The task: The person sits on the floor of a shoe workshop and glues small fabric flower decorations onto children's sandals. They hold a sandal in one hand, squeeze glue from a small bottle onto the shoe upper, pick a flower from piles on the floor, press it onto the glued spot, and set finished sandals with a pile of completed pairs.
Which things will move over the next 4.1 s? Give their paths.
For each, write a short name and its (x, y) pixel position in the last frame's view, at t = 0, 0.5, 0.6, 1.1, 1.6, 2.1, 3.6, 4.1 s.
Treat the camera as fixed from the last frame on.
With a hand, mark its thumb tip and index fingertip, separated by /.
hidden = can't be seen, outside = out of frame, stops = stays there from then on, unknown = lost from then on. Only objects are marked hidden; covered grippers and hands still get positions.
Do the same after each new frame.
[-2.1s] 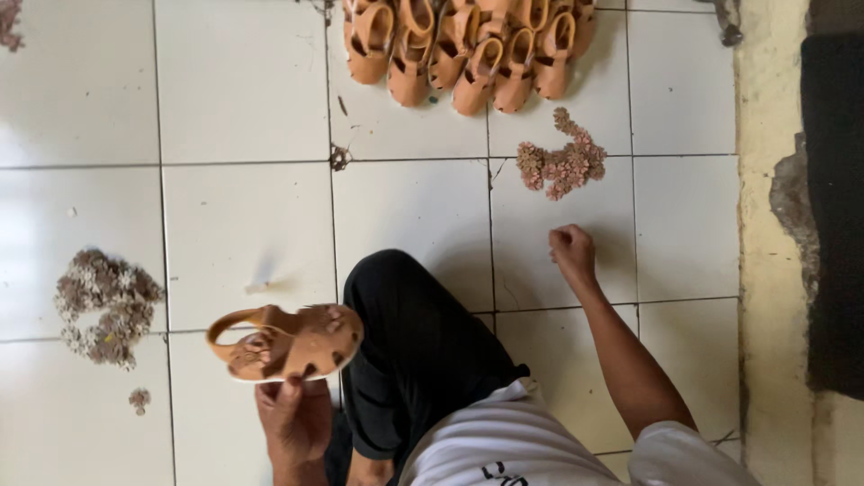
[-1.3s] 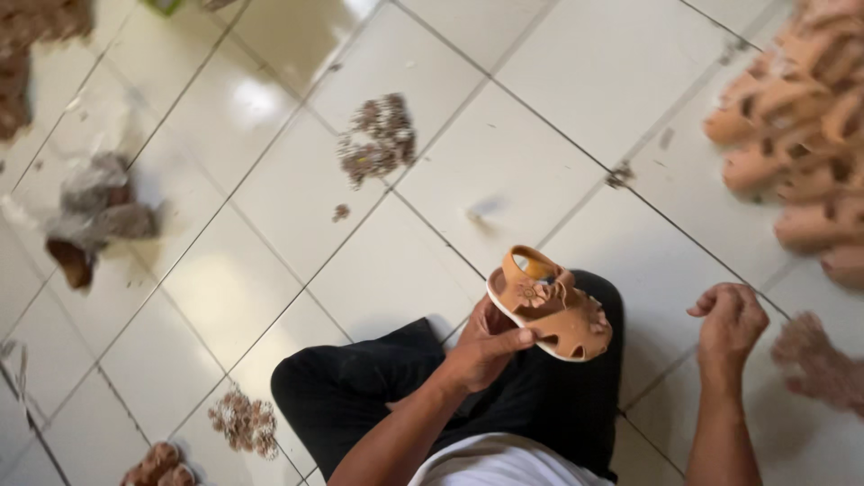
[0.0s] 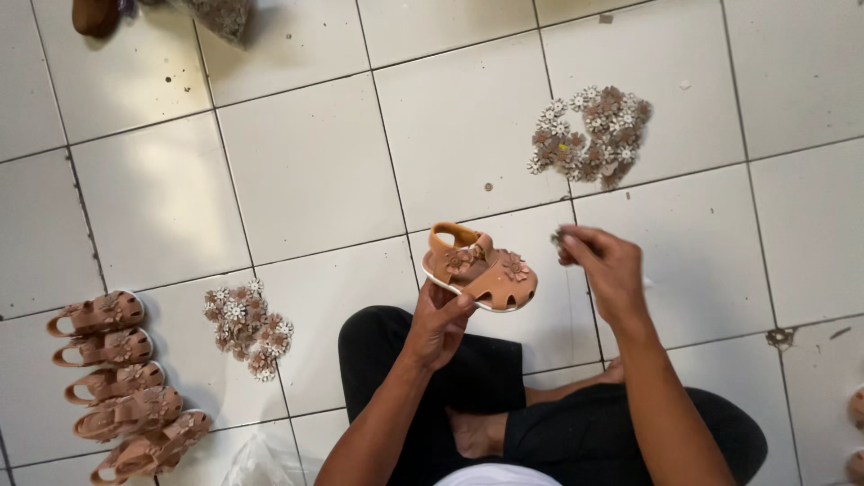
tan child's sandal with flower decorations: (479, 270) (517, 327) (516, 339) (512, 356) (519, 361) (558, 375) (580, 396) (558, 369)
small fabric flower: (559, 240) (543, 371) (541, 381) (545, 393) (548, 389) (559, 412) hidden (545, 390)
left hand: (468, 298)/(463, 259) (510, 373)/(498, 309) (511, 387)/(495, 315) (512, 409)/(492, 324) (520, 412)/(504, 328) (528, 383)/(554, 345) (562, 370)/(582, 386) (524, 348)/(552, 350)
right hand: (566, 240)/(562, 228) (557, 383)/(563, 377) (557, 391)/(561, 389) (557, 402)/(561, 401) (559, 395)/(565, 401) (631, 439)/(636, 409) (556, 430)/(558, 433) (567, 436)/(574, 419)

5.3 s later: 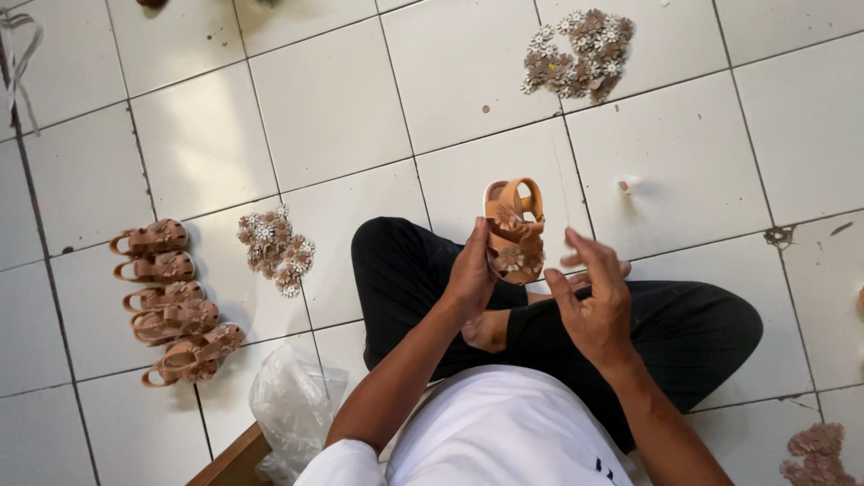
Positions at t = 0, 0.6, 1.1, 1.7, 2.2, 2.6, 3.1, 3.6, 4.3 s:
tan child's sandal with flower decorations: (514, 231) (439, 246) (257, 252) (198, 268) stops
left hand: (478, 220)/(509, 219) (410, 247)/(406, 231) (206, 256)/(193, 258) (265, 253)/(216, 266) (278, 258)/(239, 277) (317, 249)/(248, 257) (273, 240)/(242, 251) (292, 263)/(275, 260) (430, 211)/(440, 206)
right hand: (548, 271)/(569, 232) (433, 275)/(422, 258) (395, 281)/(381, 259) (443, 248)/(437, 228) (487, 241)/(489, 219) (498, 234)/(504, 213) (531, 240)/(541, 235) (476, 259)/(474, 251) (575, 294)/(586, 279)

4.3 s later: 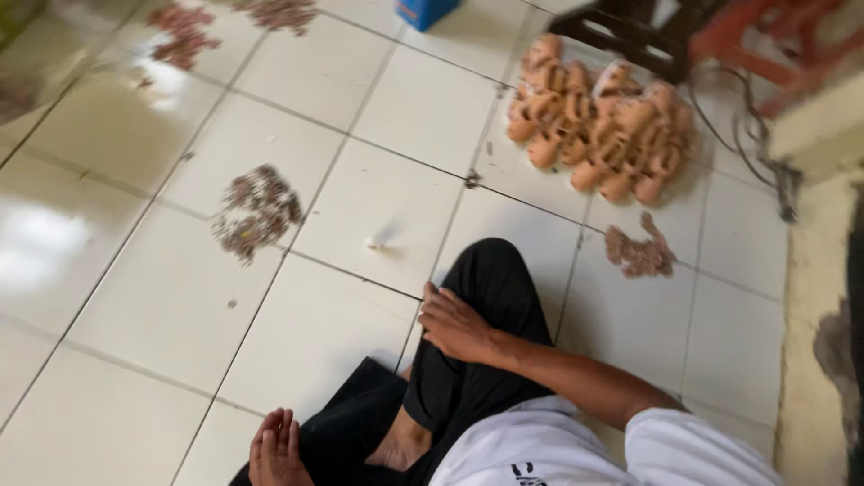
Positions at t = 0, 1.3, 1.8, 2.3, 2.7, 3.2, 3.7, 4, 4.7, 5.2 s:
plain tan child's sandal: (548, 143) (562, 100) (549, 84) (538, 152) (430, 235) (359, 358) (323, 358) (340, 359) (322, 354) (333, 348)
left hand: (261, 426)/(270, 408) (501, 220)/(489, 189) (483, 210)/(471, 194) (483, 217)/(474, 210) (381, 227)/(421, 219) (316, 338)/(357, 308) (336, 366)/(333, 367) (337, 335)/(349, 343) (319, 343)/(347, 340) (344, 348)/(368, 354)
right hand: (425, 342)/(419, 325) (548, 88)/(559, 80) (528, 116)/(559, 90) (524, 172)/(538, 135) (469, 212)/(455, 185) (382, 352)/(369, 318) (366, 353)/(362, 340) (366, 352)/(365, 340) (381, 359)/(377, 336) (382, 341)/(385, 312)

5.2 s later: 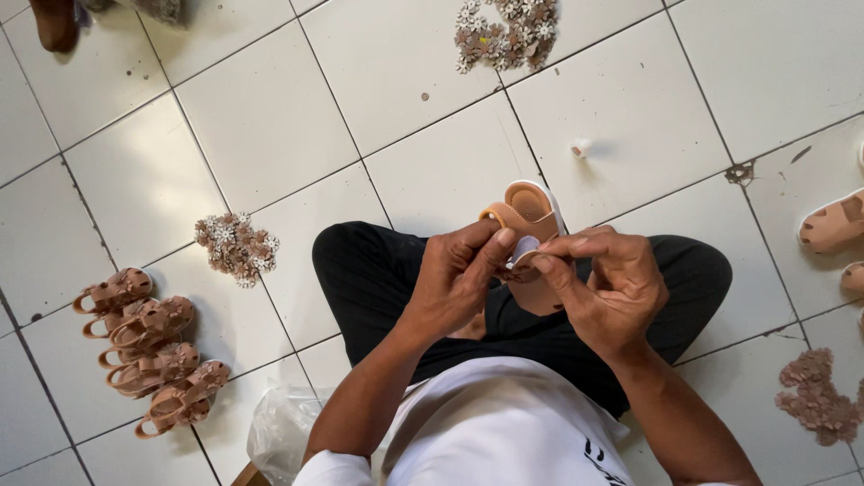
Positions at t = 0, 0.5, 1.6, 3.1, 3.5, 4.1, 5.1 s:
plain tan child's sandal: (531, 243) (531, 238) (512, 248) (502, 261) (441, 260) (487, 248) (474, 177)
left hand: (510, 235)/(518, 256) (528, 249)/(525, 254) (479, 198)/(525, 200) (457, 199)/(508, 210) (398, 215)/(460, 221) (457, 185)/(524, 199) (435, 144)/(500, 144)
right hand: (545, 261)/(578, 242) (548, 244)/(568, 223) (566, 217)/(565, 198) (532, 388)/(514, 367) outside (527, 252)/(513, 203) (559, 161)/(595, 138)

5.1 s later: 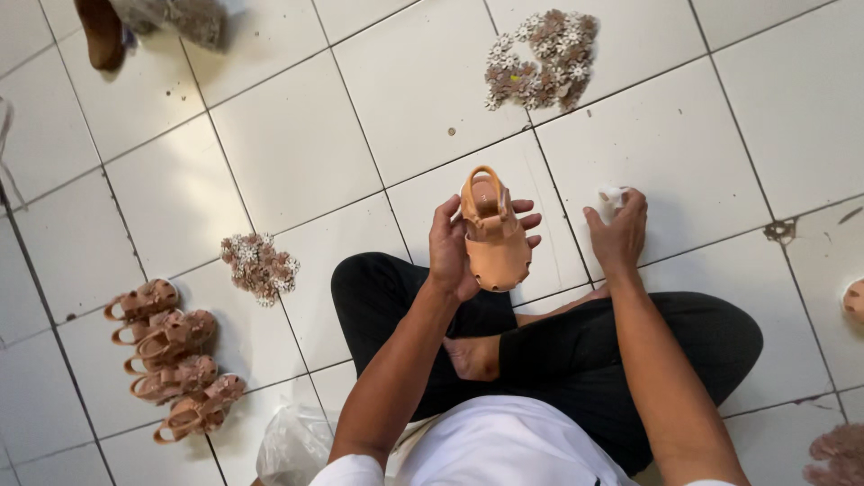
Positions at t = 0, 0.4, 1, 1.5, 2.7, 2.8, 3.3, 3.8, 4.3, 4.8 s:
small white glue bottle: (610, 201) (620, 208) (611, 330) (566, 363) (553, 348) (556, 350) (553, 350) (555, 354) (559, 354) (548, 354)
left hand: (457, 197)/(523, 201) (454, 192)/(514, 189) (446, 217)/(503, 211) (440, 227)/(496, 222) (452, 227)/(497, 216) stops
right hand: (585, 206)/(624, 186) (601, 204)/(620, 204) (622, 327)/(623, 313) (586, 348)/(601, 336) (573, 338)/(585, 328) (574, 336)/(587, 327) (574, 340)/(586, 330) (577, 339)/(587, 330) (578, 340)/(590, 334) (571, 340)/(581, 330)

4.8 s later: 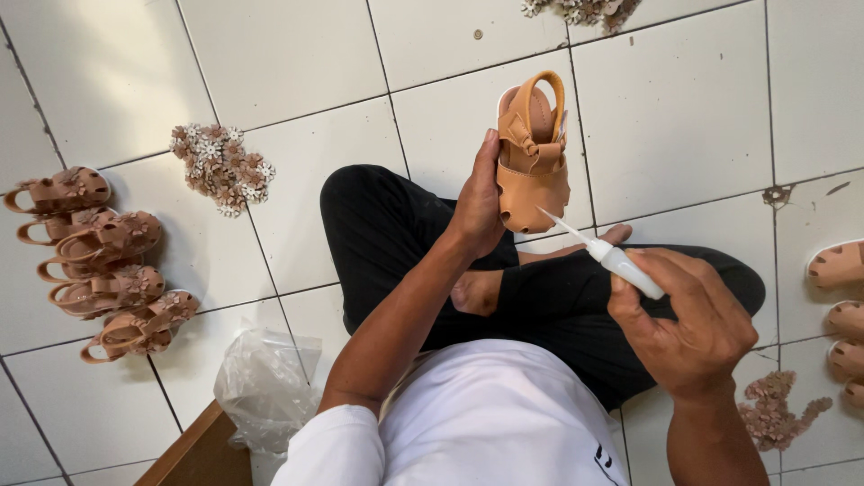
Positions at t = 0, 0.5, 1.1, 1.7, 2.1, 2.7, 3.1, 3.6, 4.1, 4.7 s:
plain tan child's sandal: (532, 157) (527, 157) (531, 160) (532, 159) (532, 156) (507, 134) (510, 111) (519, 129) (545, 157) (534, 157)
small white glue bottle: (624, 267) (635, 266) (627, 265) (630, 260) (637, 261) (696, 130) (656, 120) stops
left hand: (490, 135)/(532, 135) (488, 134)/(546, 142) (492, 138)/(542, 141) (493, 136)/(539, 138) (495, 135)/(538, 135) (470, 105)/(530, 116) (469, 86)/(530, 90) (485, 101)/(542, 109) (513, 125)/(572, 136) (501, 128)/(559, 139)
right hand: (622, 262)/(641, 251) (632, 263)/(652, 251) (623, 264)/(643, 252) (624, 260)/(643, 248) (625, 260)/(646, 246) (679, 140)/(691, 133) (639, 113)/(657, 119) (640, 138)/(670, 131) (601, 252)/(594, 259) (555, 263)/(559, 264)

